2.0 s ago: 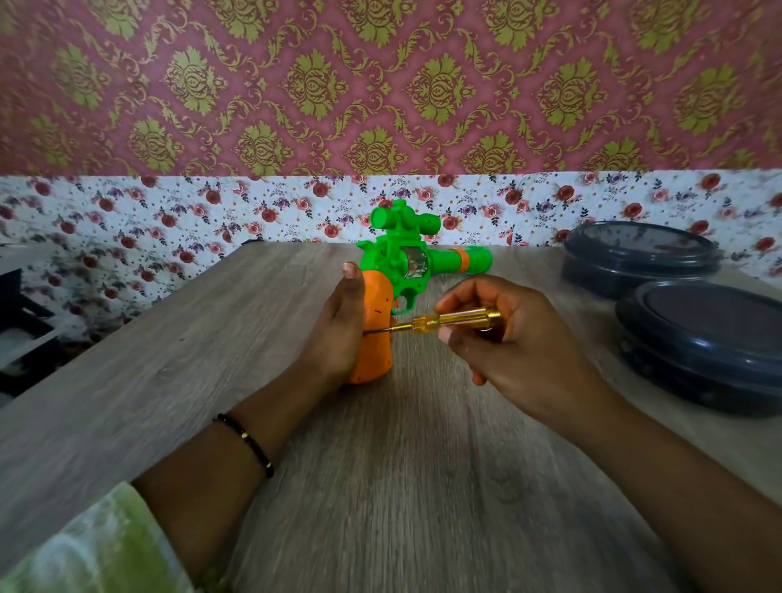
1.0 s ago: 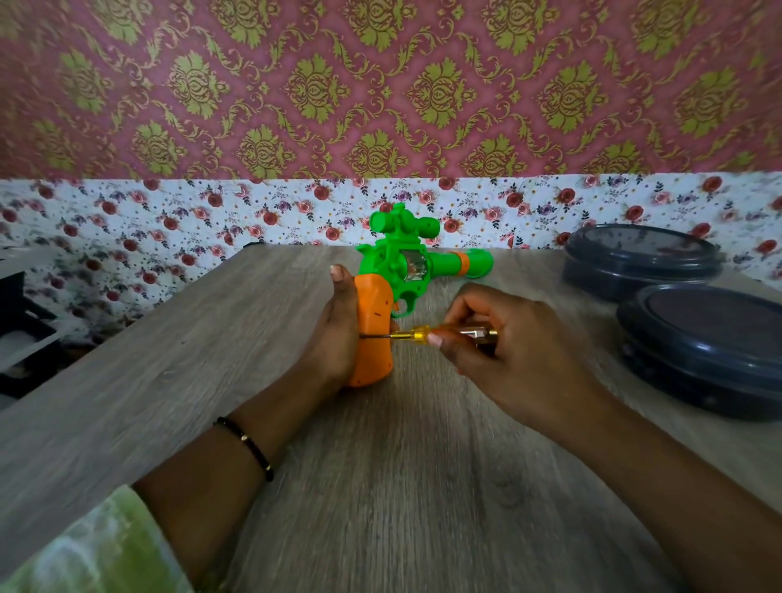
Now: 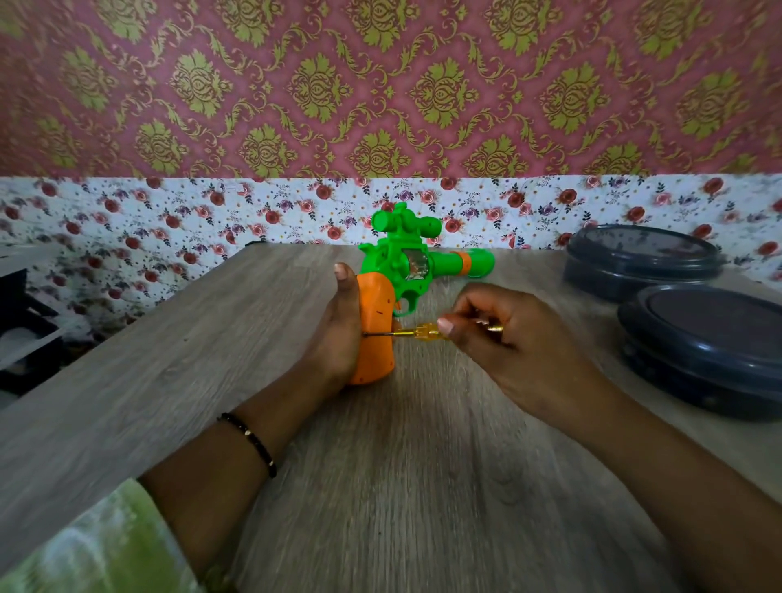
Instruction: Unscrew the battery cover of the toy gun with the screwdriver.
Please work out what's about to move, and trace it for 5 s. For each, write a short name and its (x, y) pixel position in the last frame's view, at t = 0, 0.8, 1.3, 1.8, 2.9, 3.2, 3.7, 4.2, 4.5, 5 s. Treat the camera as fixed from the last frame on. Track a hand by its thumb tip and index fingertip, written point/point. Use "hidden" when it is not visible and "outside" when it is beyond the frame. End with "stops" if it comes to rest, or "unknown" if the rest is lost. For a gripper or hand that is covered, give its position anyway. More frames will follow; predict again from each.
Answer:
green and orange toy gun: (397, 276) (398, 276) (397, 275) (395, 276) (396, 275) (404, 278) (420, 285) stops
yellow screwdriver: (435, 331) (436, 325) (435, 327) (433, 336) (435, 328) (450, 316) (447, 340) (439, 341) (438, 340) (445, 342)
orange battery cover: (381, 328) (382, 327) (381, 327) (379, 327) (380, 328) (391, 332) (421, 345) stops
left hand: (337, 251)/(380, 278) (340, 255)/(373, 276) (340, 252)/(378, 278) (334, 252)/(373, 278) (337, 254)/(382, 284) (342, 265)/(403, 288) (368, 274)/(445, 312) (374, 275)/(439, 334) (379, 278)/(446, 342) (374, 273)/(448, 317)
right hand: (434, 317)/(452, 339) (431, 328)/(440, 321) (429, 336)/(435, 327) (432, 343)/(436, 335) (430, 339)/(444, 328) (453, 295)/(461, 309) (423, 346)/(431, 340) (421, 348)/(435, 349) (425, 348)/(438, 353) (429, 348)/(436, 352)

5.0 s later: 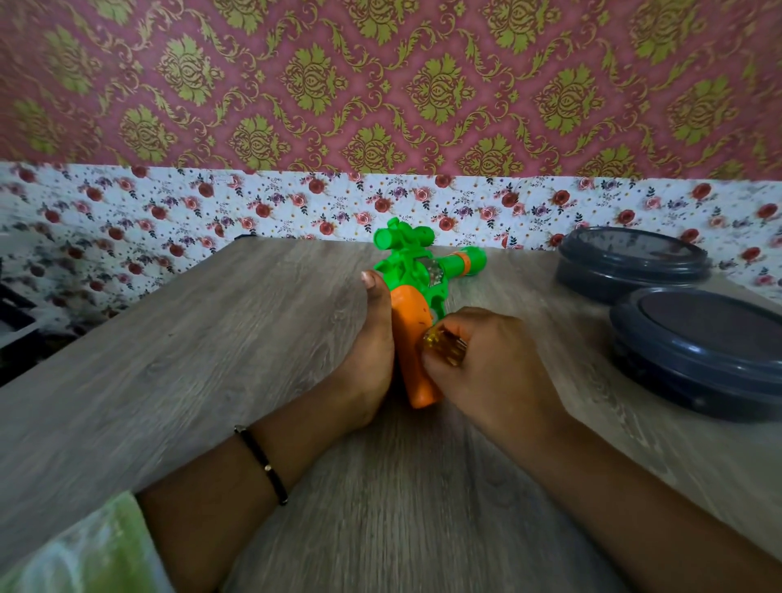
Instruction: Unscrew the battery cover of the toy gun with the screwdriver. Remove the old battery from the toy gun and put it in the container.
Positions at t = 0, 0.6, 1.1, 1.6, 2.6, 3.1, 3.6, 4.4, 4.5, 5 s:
green and orange toy gun: (412, 282) (412, 283) (409, 283) (401, 285) (404, 285) (438, 276) (430, 275) (400, 274) (399, 272) (391, 269)
yellow screwdriver: (440, 341) (421, 345) (408, 358) (480, 356) (452, 332) (449, 338) (457, 309) (538, 320) (513, 321) (460, 254)
orange battery cover: (415, 342) (411, 334) (403, 335) (409, 349) (414, 352) (431, 336) (432, 322) (508, 345) stops
left hand: (369, 269)/(443, 315) (371, 274)/(430, 360) (376, 269)/(425, 312) (426, 301)/(421, 308) (413, 285)/(416, 310) (389, 274)/(467, 299) (366, 268)/(440, 286) (350, 271)/(407, 302) (350, 270)/(409, 303) (344, 269)/(400, 293)
right hand: (424, 347)/(431, 350) (406, 345)/(419, 334) (425, 391)/(425, 357) (468, 361)/(481, 360) (418, 338)/(436, 335) (414, 357)/(438, 361) (413, 322)/(428, 332) (540, 247)/(503, 293) (521, 244)/(483, 316) (427, 258)/(430, 262)

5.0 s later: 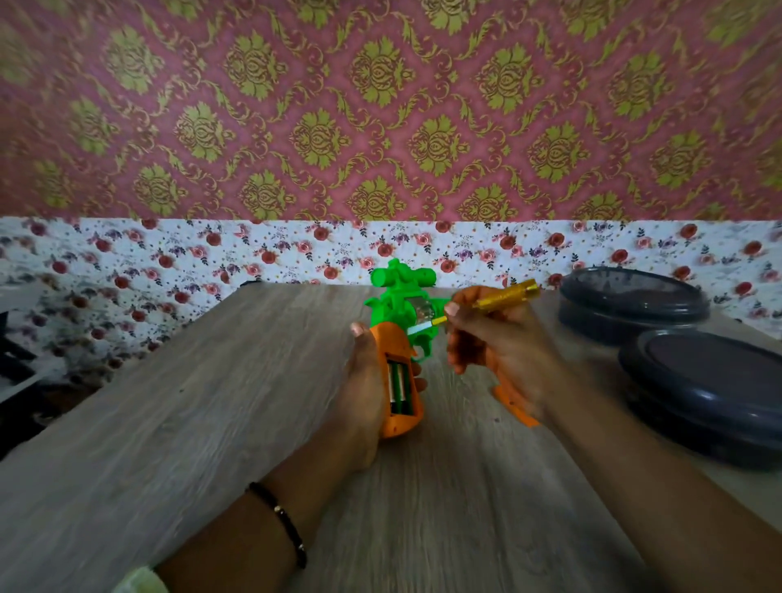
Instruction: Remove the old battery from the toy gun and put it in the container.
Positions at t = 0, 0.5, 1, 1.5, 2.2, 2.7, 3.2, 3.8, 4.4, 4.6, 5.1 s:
green and orange toy gun: (403, 319) (402, 322) (400, 322) (411, 323) (403, 323) (401, 323) (413, 322) (404, 322) (420, 320) stops
yellow screwdriver: (474, 308) (454, 347) (444, 364) (457, 334) (464, 348) (458, 354) (469, 333) (452, 360) (470, 318) (472, 316) (476, 313)
black and silver AA battery: (404, 386) (401, 385) (402, 386) (413, 391) (410, 387) (409, 384) (417, 392) (409, 385) (423, 391) (426, 392) (435, 393)
black and silver AA battery: (396, 388) (391, 384) (391, 385) (403, 390) (399, 386) (397, 383) (406, 390) (398, 384) (411, 390) stops
left hand: (358, 321)/(412, 341) (353, 319)/(411, 340) (352, 317)/(405, 337) (363, 322)/(427, 342) (349, 322)/(414, 333) (350, 319)/(414, 331) (393, 333)/(417, 339) (377, 330)/(407, 339) (398, 335)/(421, 332) (403, 335)/(427, 334) (399, 336)/(418, 331)
right hand: (442, 311)/(445, 316) (423, 360)/(428, 352) (412, 365)/(406, 356) (420, 345)/(422, 352) (418, 349)/(435, 361) (417, 357)/(425, 356) (426, 346)/(424, 352) (416, 361)/(409, 351) (425, 334)/(427, 347) (433, 329)/(433, 346) (443, 328)/(442, 347)

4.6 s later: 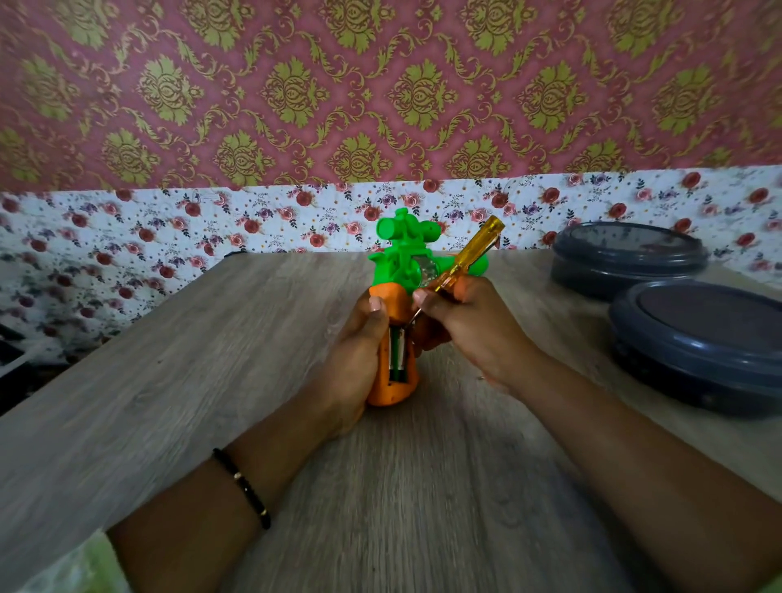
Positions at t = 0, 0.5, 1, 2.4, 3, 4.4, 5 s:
yellow screwdriver: (452, 274) (455, 269) (459, 281) (557, 322) (473, 281) (441, 289) (442, 267)
black and silver AA battery: (402, 352) (411, 353) (396, 350) (542, 376) hidden (553, 372) (553, 372)
left hand: (379, 295)/(406, 294) (376, 297)/(398, 292) (396, 320)/(396, 305) (366, 287)/(410, 320) (353, 285)/(410, 316) (366, 295)/(414, 314) (386, 292)/(416, 306)
right hand: (412, 289)/(413, 307) (421, 287)/(419, 306) (415, 295)/(411, 304) (542, 363)/(534, 349) (418, 303)/(421, 305) (394, 311)/(393, 307) (393, 293)/(400, 309)

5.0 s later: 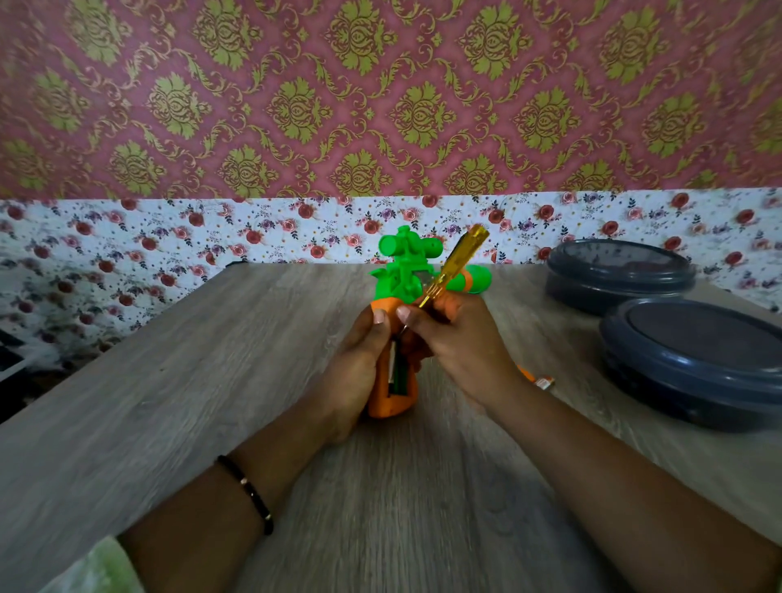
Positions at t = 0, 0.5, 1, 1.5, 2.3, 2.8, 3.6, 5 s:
yellow screwdriver: (440, 282) (463, 282) (449, 327) (566, 319) (481, 289) (455, 313) (458, 293) (582, 321)
black and silver AA battery: (393, 366) (393, 362) (390, 366) (534, 408) (554, 404) stops
black and silver AA battery: hidden hidden hidden (380, 363) (380, 364) (385, 368) (394, 367) (528, 389)
left hand: (386, 305)/(414, 319) (398, 332)/(404, 322) (404, 326)/(407, 313) (382, 309)/(399, 318) (368, 298)/(412, 335) (374, 304)/(419, 321) (391, 303)/(406, 313) (398, 329)/(396, 329)
right hand: (392, 306)/(398, 322) (414, 312)/(414, 319) (396, 353)/(398, 341) (526, 387)/(535, 384) (422, 293)/(411, 320) (406, 317)/(400, 319) (419, 283)/(412, 321) (527, 375)/(525, 365)

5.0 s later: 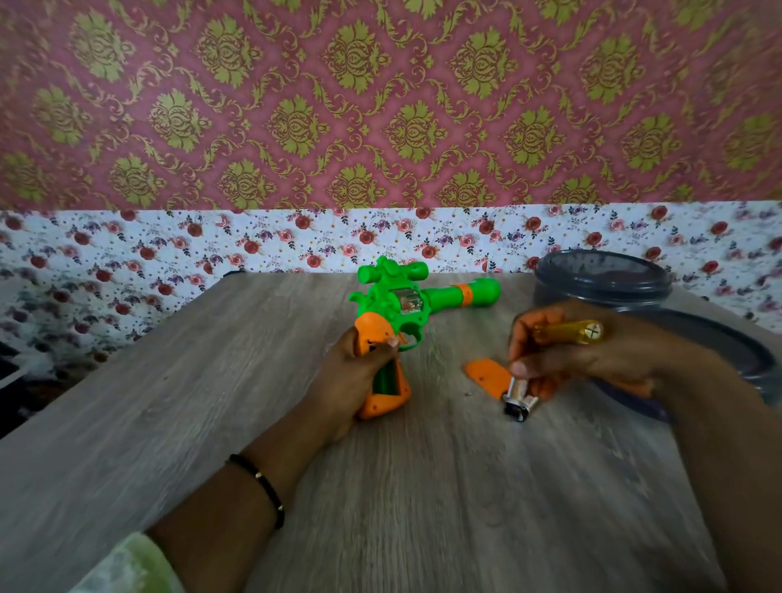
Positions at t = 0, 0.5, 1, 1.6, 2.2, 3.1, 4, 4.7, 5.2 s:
green and orange toy gun: (396, 311) (388, 315) (388, 321) stops
yellow screwdriver: (556, 333) (552, 374) (465, 409) (457, 414) (457, 414) (457, 414) (457, 414) hidden hidden
black and silver AA battery: (516, 393) (530, 401) stops
round dark lidded container: (602, 282) (602, 282) (602, 282) (602, 282) (602, 282) (610, 281) (562, 315) stops
left hand: (395, 337)/(392, 337) (379, 334)/(365, 363) (376, 337)/(356, 373) (378, 342)/(358, 340) (359, 335)/(346, 332) (585, 308)/(582, 265) (521, 333)/(509, 274) (503, 339)/(465, 276) (509, 340)/(463, 280)
right hand: (515, 380)/(513, 370) (537, 387)/(545, 391) (457, 383)/(415, 341) (457, 409)/(410, 370) (553, 348)/(546, 323) (640, 353)/(634, 346) (565, 317)/(579, 302) (517, 344)/(548, 338) (514, 324)/(544, 326)

